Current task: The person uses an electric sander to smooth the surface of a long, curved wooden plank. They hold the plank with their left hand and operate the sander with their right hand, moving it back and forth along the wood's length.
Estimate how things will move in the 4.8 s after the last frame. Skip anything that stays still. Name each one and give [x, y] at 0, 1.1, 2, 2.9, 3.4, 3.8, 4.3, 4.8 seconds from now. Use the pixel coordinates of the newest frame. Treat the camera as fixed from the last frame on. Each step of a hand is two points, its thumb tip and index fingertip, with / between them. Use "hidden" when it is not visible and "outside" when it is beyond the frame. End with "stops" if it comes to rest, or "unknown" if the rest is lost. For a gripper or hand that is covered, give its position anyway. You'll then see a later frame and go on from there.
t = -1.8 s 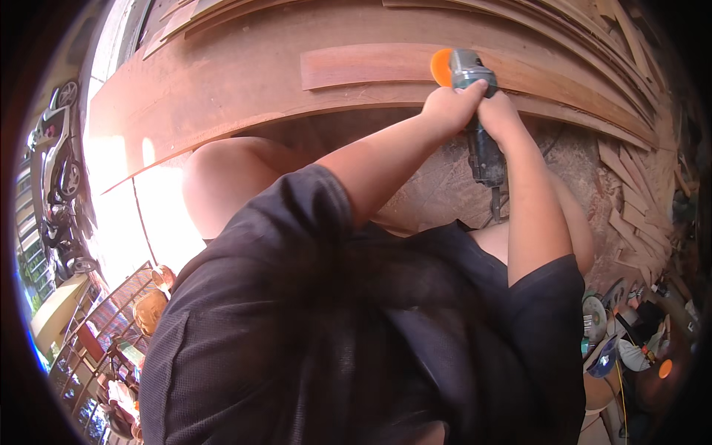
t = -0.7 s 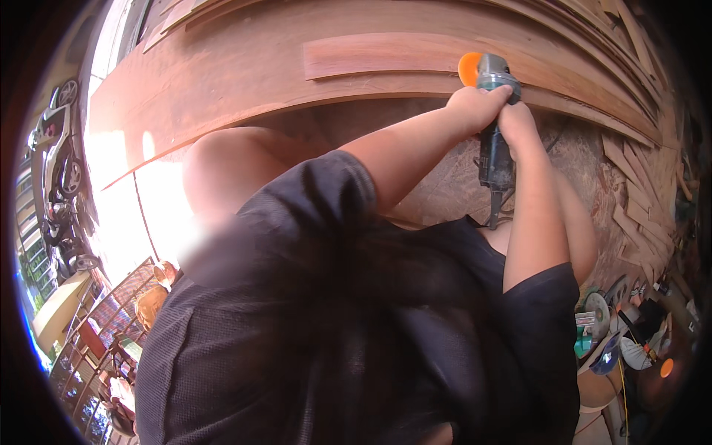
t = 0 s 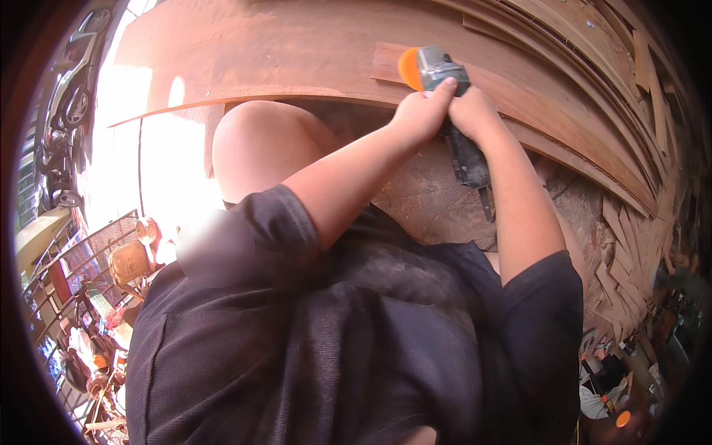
angle grinder sander with orange disc: [451, 107] [506, 122] [508, 136] [510, 123] [571, 154] [508, 126] [579, 163] [508, 140]
left hand: [448, 81]/[445, 106] [524, 103]/[502, 117] [518, 116]/[502, 137] [520, 99]/[506, 115] [592, 143]/[570, 148] [518, 100]/[502, 116] [597, 152]/[576, 155] [520, 114]/[506, 130]
right hand: [438, 91]/[453, 99] [498, 99]/[498, 114] [503, 123]/[510, 128] [509, 113]/[508, 115] [574, 137]/[562, 141] [509, 116]/[509, 119] [582, 145]/[571, 150] [507, 129]/[511, 132]

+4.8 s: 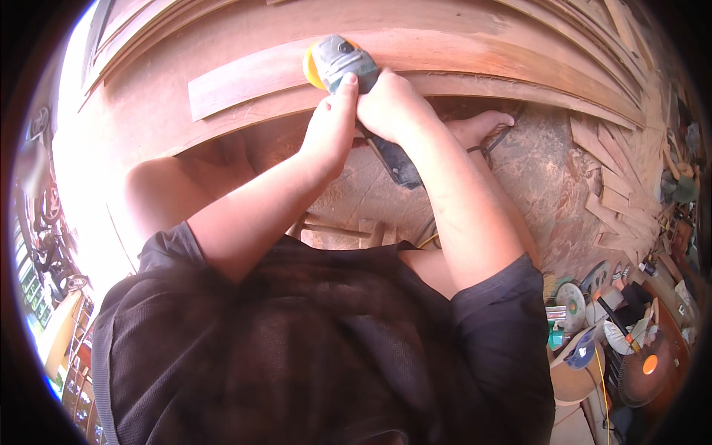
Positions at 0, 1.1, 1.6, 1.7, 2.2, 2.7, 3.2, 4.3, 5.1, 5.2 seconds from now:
angle grinder sander with orange disc: [365, 105] [384, 122] [459, 106] [409, 103] [451, 96] [399, 90] [447, 109] [460, 114] [485, 118] [454, 113]
long curved wooden plank: [443, 51] [443, 51] [443, 51] [443, 51] [443, 51] [443, 51] [443, 51] [443, 51] [415, 48] [358, 56]
left hand: [350, 71]/[365, 92] [377, 94]/[386, 117] [475, 78]/[453, 95] [405, 70]/[399, 89] [457, 60]/[441, 82] [393, 55]/[384, 75] [450, 78]/[441, 99] [472, 88]/[449, 115] [221, 117]/[225, 75] [190, 134]/[188, 95]
right hand: [356, 94]/[378, 89] [376, 114]/[396, 109] [454, 88]/[451, 97] [395, 87]/[406, 96] [445, 78]/[449, 86] [385, 75]/[397, 82] [432, 92]/[440, 99] [449, 94]/[452, 105] [486, 85]/[477, 94] [445, 81]/[446, 91]

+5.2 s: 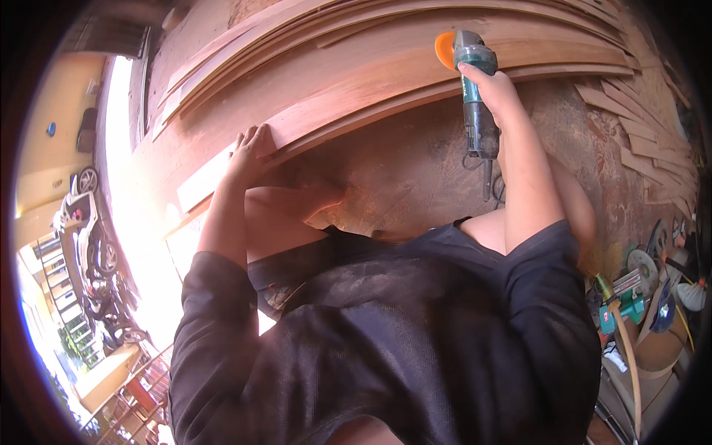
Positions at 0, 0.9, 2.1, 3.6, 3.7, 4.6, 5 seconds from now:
angle grinder sander with orange disc: [477, 91] [360, 131] [435, 95] [396, 120] [408, 111] [381, 135] [426, 120]
long curved wooden plank: [396, 77] [322, 109] stops
left hand: [270, 157]/[264, 125] [339, 109]/[362, 116] [428, 64]/[435, 86] [378, 95]/[395, 112] [393, 89]/[408, 108] [360, 116]/[380, 133] [419, 94]/[422, 116]
right hand: [460, 67]/[466, 79] [342, 125]/[362, 120] [417, 80]/[427, 94] [378, 110]/[395, 112] [389, 103]/[407, 106] [359, 131]/[382, 123] [403, 107]/[420, 116]

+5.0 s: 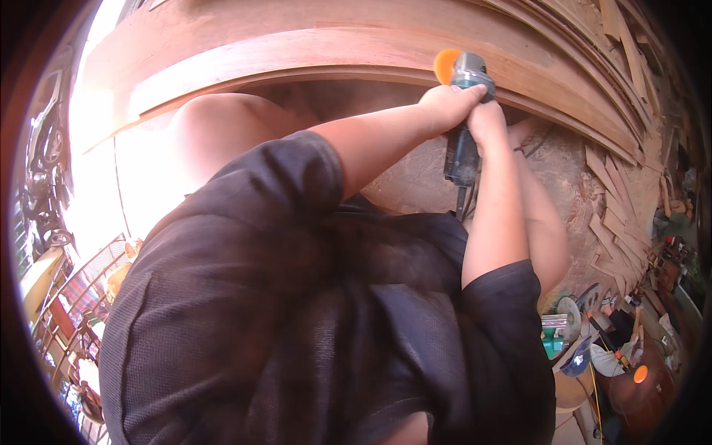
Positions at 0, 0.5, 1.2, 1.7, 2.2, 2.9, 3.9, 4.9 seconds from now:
angle grinder sander with orange disc: [466, 111] [371, 101] [349, 68] [480, 100] [339, 72] [495, 100] [445, 83] [399, 81]
left hand: [481, 88]/[462, 104] [369, 74]/[381, 98] [354, 39]/[361, 60] [500, 79]/[479, 97] [330, 47]/[344, 67] [514, 78]/[493, 96] [458, 55]/[443, 73] [406, 47]/[398, 74]
right hand: [453, 87]/[457, 102] [363, 90]/[391, 85] [341, 55]/[361, 57] [470, 76]/[470, 89] [341, 59]/[360, 57] [490, 79]/[487, 93] [437, 61]/[442, 76] [394, 62]/[405, 75]

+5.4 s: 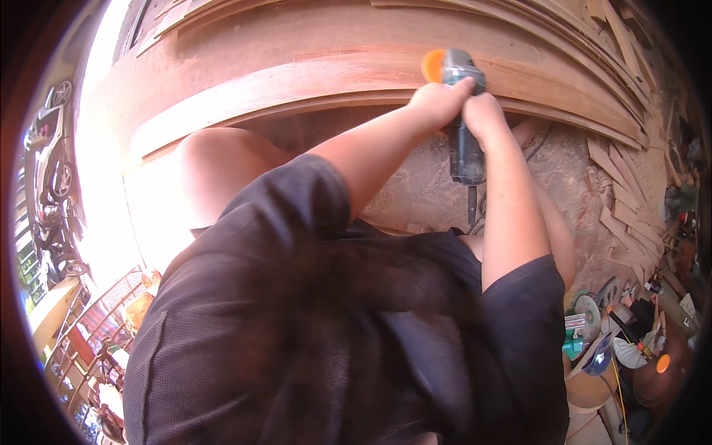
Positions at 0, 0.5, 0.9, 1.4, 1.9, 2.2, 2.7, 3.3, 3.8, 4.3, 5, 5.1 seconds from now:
angle grinder sander with orange disc: [463, 109] [350, 125] [460, 133] [531, 142] [492, 129] [437, 108] [417, 111] [336, 95] [466, 97] [326, 94] [440, 103] [401, 97]
long curved wooden plank: [385, 72] [385, 72] [385, 72] [438, 67] [366, 61] [281, 77] stops
left hand: [472, 81]/[454, 103] [340, 99]/[352, 119] [468, 106]/[455, 132] [400, 84]/[400, 52] [272, 95]/[272, 66] [310, 79]/[295, 82] [421, 73]/[411, 99] [326, 57]/[345, 77] [479, 63]/[466, 86] [314, 58]/[335, 79] [452, 67]/[442, 93] [399, 61]/[401, 87]
right hand: [454, 90]/[460, 102] [347, 113]/[369, 108] [449, 113]/[462, 122] [543, 123]/[536, 124] [492, 104]/[486, 111] [413, 88]/[431, 97] [404, 93]/[422, 97] [316, 77]/[343, 85] [453, 72]/[457, 87] [310, 76]/[337, 82] [426, 76]/[433, 91] [380, 76]/[400, 90]

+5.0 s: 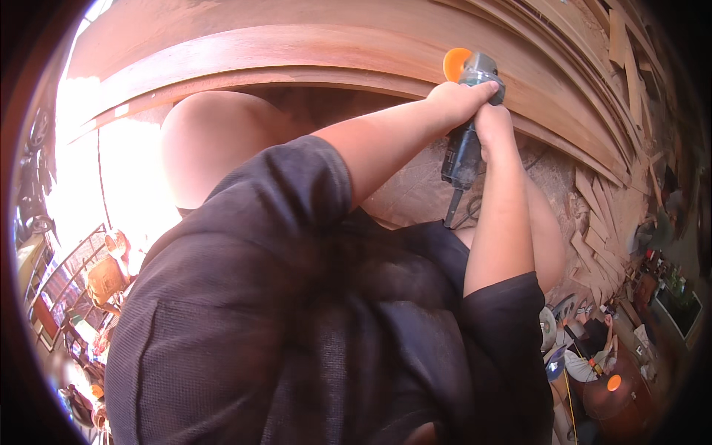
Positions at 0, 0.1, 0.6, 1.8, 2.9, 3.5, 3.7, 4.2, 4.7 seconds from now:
angle grinder sander with orange disc: [469, 113] [436, 98] [446, 108] [469, 130] [436, 102] [485, 113] [503, 124] [383, 75] [524, 140]
left hand: [496, 87]/[471, 103] [451, 65]/[435, 87] [459, 80]/[444, 101] [490, 105]/[467, 121] [449, 66]/[429, 88] [499, 80]/[470, 100] [527, 99]/[498, 111] [380, 42]/[381, 66] [549, 120]/[518, 130]
right hand: [465, 85]/[463, 99] [422, 72]/[432, 89] [436, 86]/[446, 100] [461, 105]/[462, 120] [426, 78]/[431, 91] [481, 91]/[480, 101] [503, 100]/[495, 112] [385, 56]/[402, 60] [522, 118]/[512, 126]

